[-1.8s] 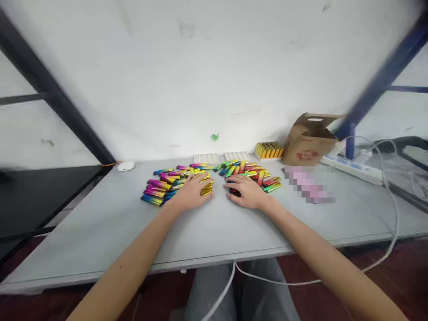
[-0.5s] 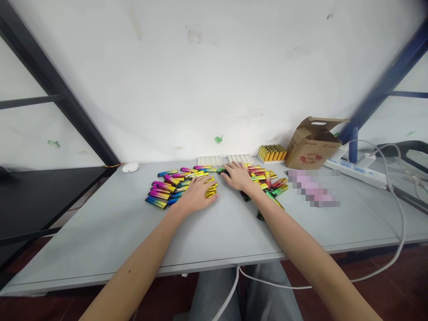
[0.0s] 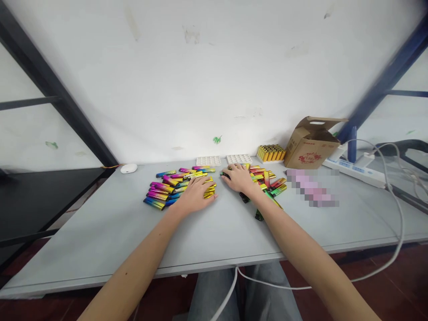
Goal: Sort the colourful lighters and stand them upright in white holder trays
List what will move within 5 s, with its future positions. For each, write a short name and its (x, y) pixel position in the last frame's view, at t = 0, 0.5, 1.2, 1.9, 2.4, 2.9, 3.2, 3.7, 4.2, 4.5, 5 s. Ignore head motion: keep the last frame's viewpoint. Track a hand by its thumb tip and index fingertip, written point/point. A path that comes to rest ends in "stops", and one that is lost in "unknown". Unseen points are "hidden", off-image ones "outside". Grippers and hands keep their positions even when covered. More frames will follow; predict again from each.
left hand: (216, 195)/(217, 185) (216, 195)/(216, 186) (216, 194)/(217, 185) (259, 234)/(264, 211) (220, 177)/(219, 169) (216, 183)/(214, 175) (212, 183)/(211, 175) (220, 196)/(215, 185) (212, 193)/(214, 184) (208, 192)/(212, 184) (219, 180)/(215, 172)
right hand: (222, 176)/(223, 173) (230, 174)/(233, 170) (234, 170)/(234, 166) (239, 167)/(238, 170) (233, 170)/(232, 167) (226, 179)/(226, 176) stops

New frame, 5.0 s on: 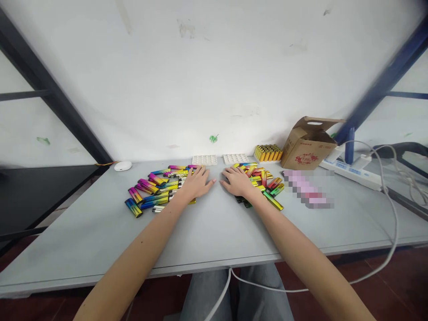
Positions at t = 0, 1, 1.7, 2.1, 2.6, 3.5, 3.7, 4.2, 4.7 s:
white holder tray: (205, 160) (205, 160) (205, 160) (205, 160) (205, 160) (207, 163) (209, 159) (211, 182) (212, 183)
left hand: (214, 179)/(211, 171) (201, 181)/(202, 174) (210, 191)/(208, 181) (215, 198)/(211, 184) (205, 188)/(201, 174) (203, 188)/(199, 174) (200, 182)/(199, 171) (196, 179)/(200, 173) (202, 186)/(200, 176)
right hand: (221, 181)/(222, 175) (229, 176)/(226, 175) (226, 174)/(224, 172) (218, 185)/(216, 180) (217, 186)/(215, 181) (213, 166)/(212, 169) (214, 166)/(212, 166) (220, 189)/(217, 189) (218, 190)/(216, 190)

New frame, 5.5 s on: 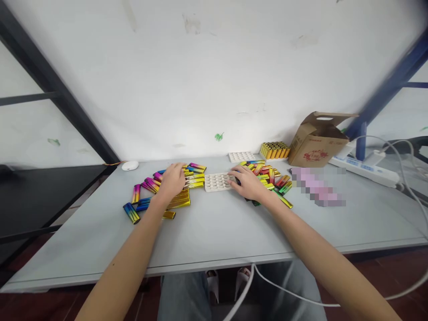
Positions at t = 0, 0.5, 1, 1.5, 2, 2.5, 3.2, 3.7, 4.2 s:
gold gradient lighter: hidden hidden hidden hidden (181, 174) (182, 174) (200, 173) (201, 179) (201, 182)
left hand: (182, 170)/(188, 166) (170, 171)/(172, 159) (182, 175)/(187, 168) (173, 175)/(175, 175) (179, 176)/(180, 176) (180, 177)/(179, 175) (201, 162)/(203, 170) (200, 164)/(202, 180) (200, 170)/(202, 178)

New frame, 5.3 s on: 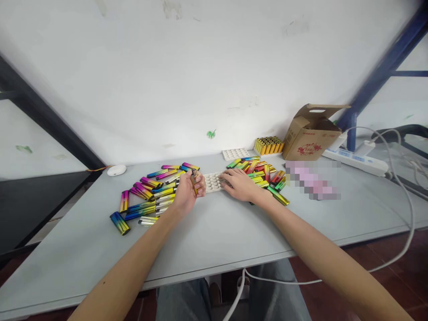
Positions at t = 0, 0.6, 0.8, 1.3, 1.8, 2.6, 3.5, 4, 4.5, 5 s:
gold gradient lighter: (195, 184) (199, 187) (196, 179) (192, 172) (199, 174) stops
left hand: (194, 171)/(196, 182) (197, 171)/(201, 185) (194, 171)/(199, 175) (196, 168)/(198, 166) (204, 177)/(202, 176) (201, 178)/(201, 179) (180, 179)/(181, 179) (182, 173)/(182, 169) (173, 157)/(175, 157) (184, 161)/(186, 162)

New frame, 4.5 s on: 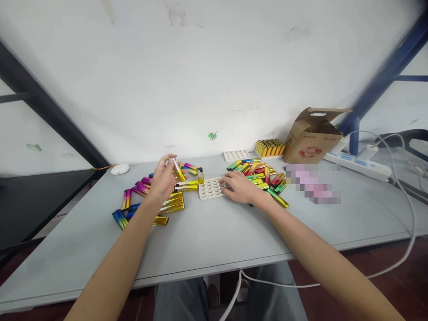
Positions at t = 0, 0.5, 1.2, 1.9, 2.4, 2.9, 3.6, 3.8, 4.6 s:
gold gradient lighter: (178, 169) (180, 170) (183, 177) (187, 177) (188, 173) (199, 177) (215, 169) (212, 172) (206, 176)
left hand: (174, 158)/(176, 157) (185, 161)/(187, 162) (183, 166)/(184, 176) (186, 166)/(188, 177) (187, 165)/(192, 171) (206, 176)/(210, 180) (176, 165)/(178, 165) (171, 172)/(173, 172) (177, 179)/(172, 185)
right hand: (223, 189)/(220, 185) (222, 189)/(220, 185) (222, 189)/(220, 185) (222, 188)/(220, 184) (222, 189)/(220, 185) (215, 168)/(210, 163) (218, 161)/(220, 154) (216, 165)/(218, 156) (210, 176)/(205, 166)

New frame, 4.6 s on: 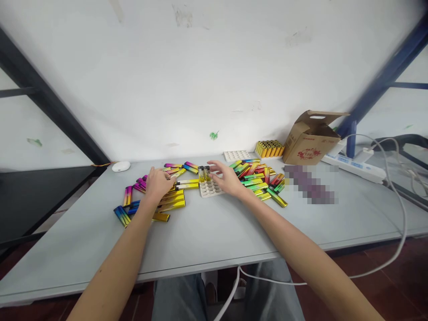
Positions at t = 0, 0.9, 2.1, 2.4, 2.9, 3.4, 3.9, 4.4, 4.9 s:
gold gradient lighter: (177, 175) (178, 169) (185, 175) (188, 177) (189, 178) (196, 173) (211, 181) (221, 165) (217, 173)
left hand: (178, 177)/(173, 183) (182, 165)/(176, 159) (184, 164)/(187, 176) (189, 168)/(190, 176) (188, 166)/(190, 175) (195, 166)/(199, 169) (216, 185)/(219, 185) (208, 179)/(208, 176) (209, 196)/(201, 180)
right hand: (211, 175)/(207, 164) (266, 159)/(274, 153) (223, 179)/(220, 176) (224, 179)/(220, 175) (223, 179)/(220, 175) (225, 177)/(221, 172) (218, 174)/(214, 170) (226, 163)/(227, 159) (221, 173)/(220, 169)

